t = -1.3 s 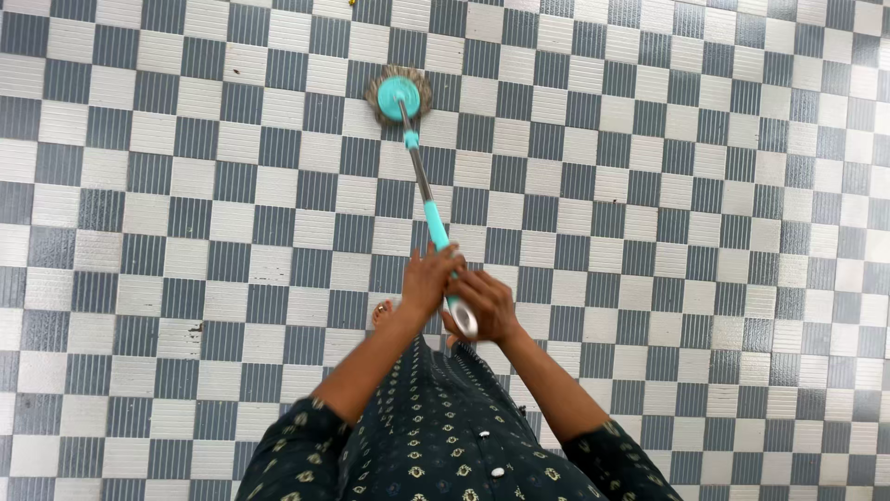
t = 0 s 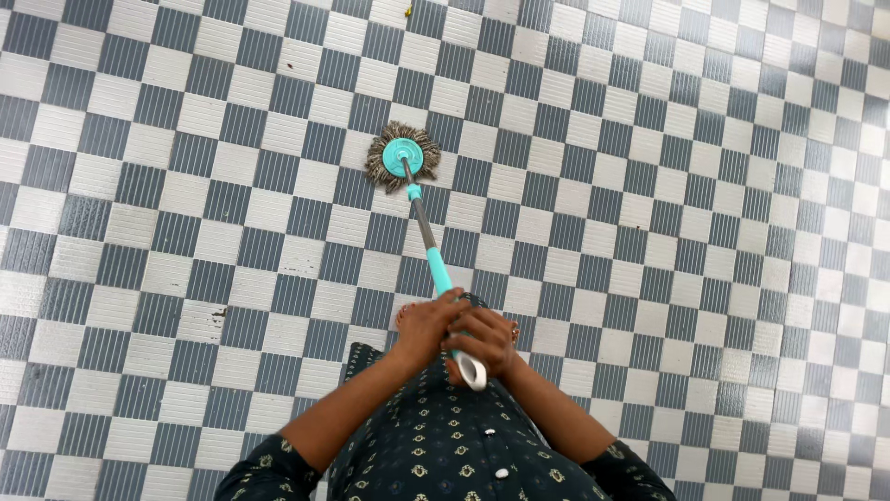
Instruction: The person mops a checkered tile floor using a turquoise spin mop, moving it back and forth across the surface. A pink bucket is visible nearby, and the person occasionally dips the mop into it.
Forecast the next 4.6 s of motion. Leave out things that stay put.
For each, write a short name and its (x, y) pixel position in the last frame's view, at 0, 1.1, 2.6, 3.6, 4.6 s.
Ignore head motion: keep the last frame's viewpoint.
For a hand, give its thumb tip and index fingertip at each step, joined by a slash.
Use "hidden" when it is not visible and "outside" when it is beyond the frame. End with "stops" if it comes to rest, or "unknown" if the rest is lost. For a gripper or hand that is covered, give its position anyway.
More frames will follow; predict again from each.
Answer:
turquoise spin mop: (428, 237) (393, 200) (407, 229) (475, 242) (566, 330)
left hand: (455, 320)/(463, 307) (426, 269)/(432, 257) (438, 310)/(445, 299) (476, 331)/(488, 319) (527, 395)/(540, 393)
right hand: (443, 354)/(447, 339) (419, 301)/(417, 289) (433, 350)/(429, 340) (465, 362)/(468, 350) (524, 428)/(532, 424)

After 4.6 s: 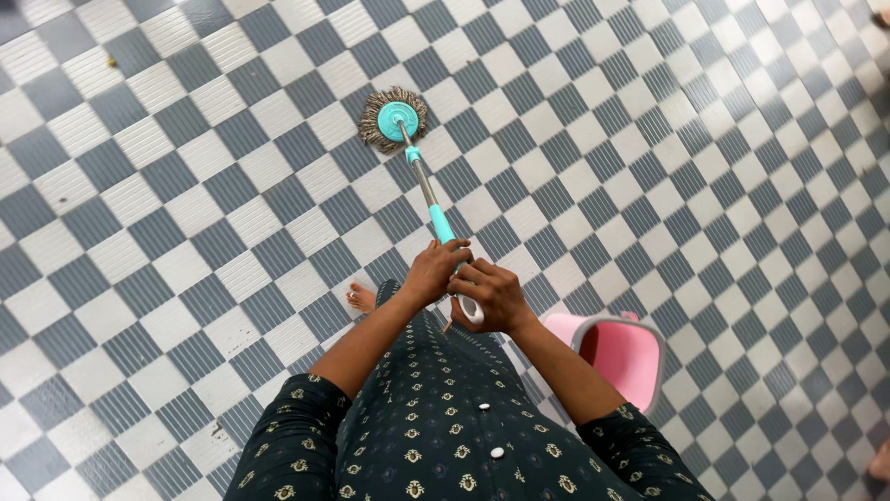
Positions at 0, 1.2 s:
turquoise spin mop: (430, 196) (562, 270)
left hand: (460, 271)/(468, 260) (525, 307)/(550, 303)
right hand: (455, 298)/(455, 290) (533, 324)/(566, 321)

